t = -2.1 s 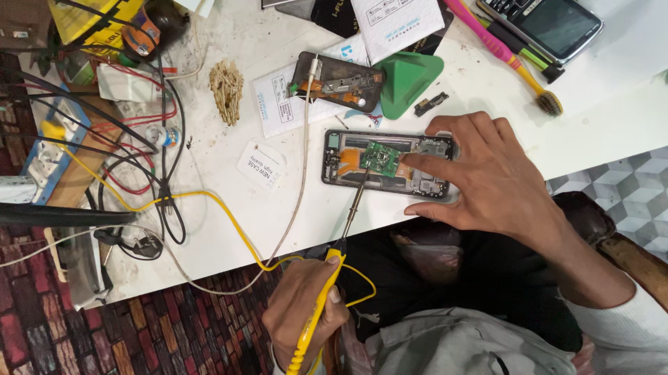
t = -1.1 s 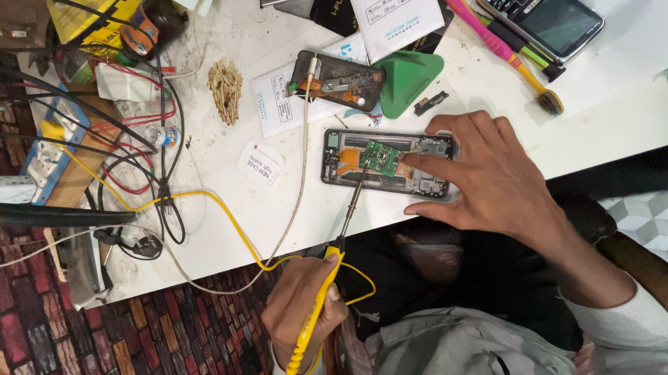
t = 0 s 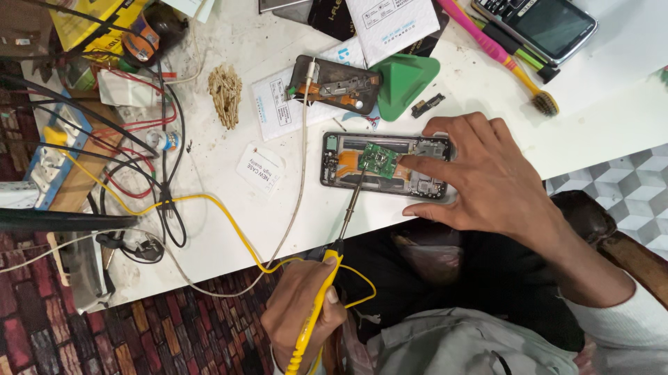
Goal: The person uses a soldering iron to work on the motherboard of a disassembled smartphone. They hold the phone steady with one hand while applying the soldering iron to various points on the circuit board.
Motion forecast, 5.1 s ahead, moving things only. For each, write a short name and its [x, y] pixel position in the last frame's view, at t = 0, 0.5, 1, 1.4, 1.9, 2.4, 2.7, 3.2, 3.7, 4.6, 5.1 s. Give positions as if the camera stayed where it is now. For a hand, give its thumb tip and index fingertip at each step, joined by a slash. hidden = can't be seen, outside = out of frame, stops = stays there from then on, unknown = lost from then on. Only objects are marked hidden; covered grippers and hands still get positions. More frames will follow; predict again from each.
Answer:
yellow soldering iron: [328, 270] [327, 270] [324, 272] [324, 274] [328, 269] [328, 270] [328, 270] [328, 271] [328, 270] [312, 260] [317, 248]
left hand: [328, 275]/[326, 257] [327, 278]/[326, 256] [323, 278]/[322, 260] [323, 278]/[322, 261] [327, 278]/[325, 258] [328, 277]/[327, 258] [328, 279]/[327, 258] [328, 279]/[327, 260] [327, 277]/[326, 257] [324, 265]/[314, 246] [320, 253]/[310, 234]
right hand: [409, 217]/[406, 166] [409, 216]/[404, 164] [409, 217]/[406, 164] [408, 219]/[406, 159] [407, 218]/[407, 159] [409, 217]/[407, 159] [409, 218]/[408, 160] [409, 218]/[407, 159] [409, 218]/[408, 159] [412, 199]/[416, 152] [410, 198]/[408, 157]

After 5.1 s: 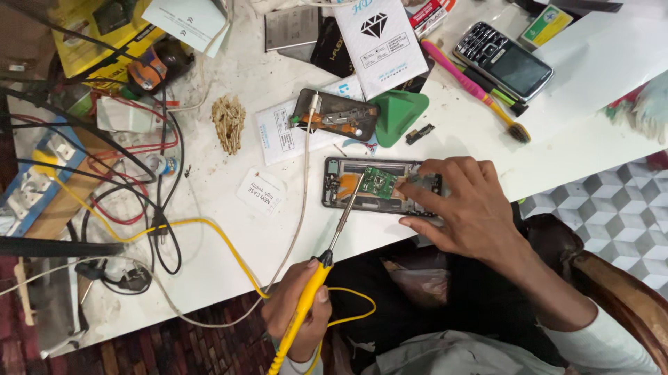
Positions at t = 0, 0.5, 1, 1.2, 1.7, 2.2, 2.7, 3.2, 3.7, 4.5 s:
yellow soldering iron: [317, 276] [306, 269] [298, 276] [299, 274] [304, 280] stops
left hand: [320, 281]/[310, 261] [311, 270]/[304, 251] [303, 272]/[299, 260] [304, 274]/[297, 259] [311, 280]/[304, 264] stops
right hand: [405, 223]/[400, 185] [402, 228]/[399, 188] [400, 228]/[400, 181] [402, 229]/[403, 186] [399, 235]/[403, 186] [399, 239]/[405, 185] stops

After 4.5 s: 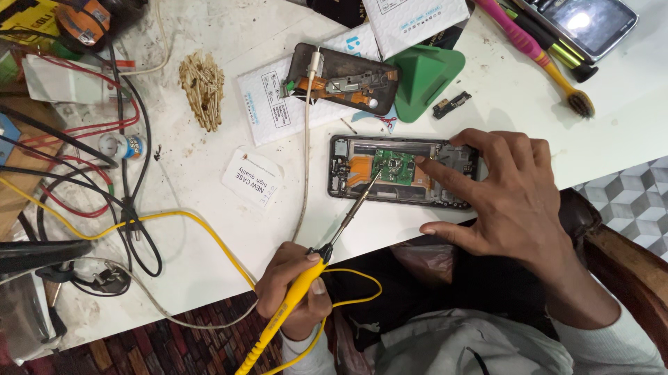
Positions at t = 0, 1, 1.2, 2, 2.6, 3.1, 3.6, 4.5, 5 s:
left hand: [319, 271]/[311, 253] [308, 277]/[302, 256] [311, 273]/[305, 255] [308, 273]/[299, 258] [312, 270]/[305, 252] [302, 274]/[296, 257] [304, 272]/[297, 255] [303, 270]/[299, 254] [299, 269]/[295, 251]
right hand: [420, 231]/[427, 165] [419, 233]/[427, 164] [420, 232]/[428, 165] [418, 231]/[426, 164] [419, 232]/[427, 165] [418, 232]/[425, 165] [420, 214]/[430, 160] [420, 208]/[439, 149] [417, 212]/[437, 149]

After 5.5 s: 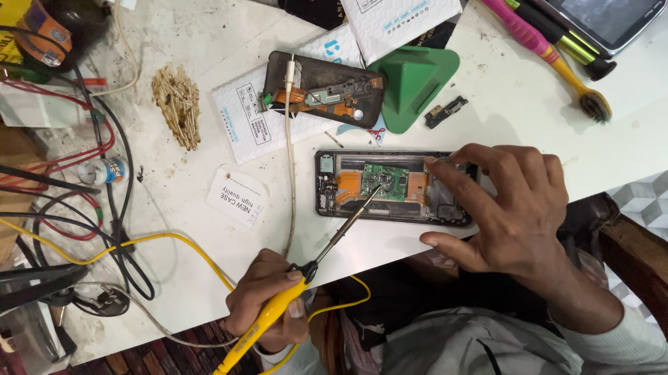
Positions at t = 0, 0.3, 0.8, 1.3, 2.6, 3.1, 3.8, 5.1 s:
yellow soldering iron: [293, 290] [294, 289] [298, 288] [300, 289] [302, 295] [308, 300] [333, 308] [346, 300]
left hand: [294, 290]/[290, 273] [296, 289]/[291, 272] [299, 288]/[293, 271] [300, 290]/[297, 272] [301, 295]/[297, 278] [303, 300]/[303, 285] [334, 302]/[334, 286] [351, 301]/[338, 285]
right hand: [414, 238]/[439, 163] [411, 239]/[420, 176] [412, 242]/[419, 170] [412, 242]/[422, 171] [412, 236]/[436, 151] [413, 238]/[435, 152] [413, 231]/[440, 147] [429, 222]/[450, 145]

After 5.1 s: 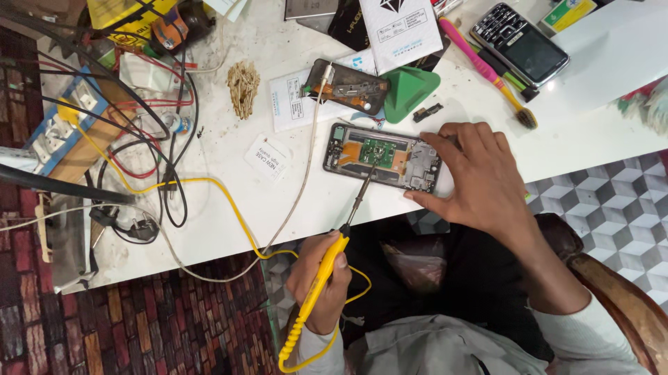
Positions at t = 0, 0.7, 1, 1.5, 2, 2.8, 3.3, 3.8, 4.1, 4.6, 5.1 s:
yellow soldering iron: [336, 248] [338, 243] [340, 243] [340, 242] [348, 245] [341, 244] [343, 242] [344, 240] [344, 240] [338, 240] [338, 230]
left hand: [339, 250]/[331, 234] [341, 243]/[333, 227] [342, 244]/[334, 228] [344, 243]/[336, 227] [354, 247]/[347, 231] [346, 246]/[338, 230] [348, 245]/[341, 229] [351, 241]/[340, 223] [350, 241]/[341, 223] [342, 243]/[336, 225] [342, 231]/[335, 214]

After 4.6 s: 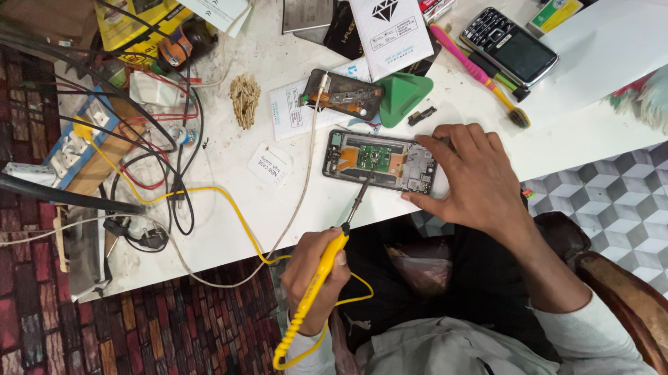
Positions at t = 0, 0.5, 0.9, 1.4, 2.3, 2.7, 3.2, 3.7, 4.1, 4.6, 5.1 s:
yellow soldering iron: [336, 246] [336, 237] [340, 236] [344, 232] [348, 234] [349, 232] [348, 230] [351, 229] [348, 224] [347, 229] [307, 206]
disassembled smartphone with green circuit board: [380, 162] [382, 162] [381, 161] [382, 161] [383, 160] [384, 159] [388, 156] [393, 151] [395, 153] [393, 153] [386, 159]
left hand: [340, 249]/[334, 231] [340, 238]/[333, 221] [342, 237]/[336, 221] [346, 233]/[342, 216] [352, 234]/[345, 218] [355, 234]/[346, 216] [350, 231]/[345, 216] [354, 229]/[348, 214] [352, 228]/[347, 211] [350, 230]/[345, 214] [304, 208]/[305, 191]
right hand: [407, 199]/[424, 139] [408, 199]/[424, 138] [408, 198]/[425, 137] [408, 197]/[425, 137] [409, 197]/[425, 137] [411, 193]/[426, 136] [417, 194]/[433, 133] [421, 188]/[440, 127] [424, 191]/[444, 128] [424, 190]/[440, 125] [419, 194]/[432, 130]

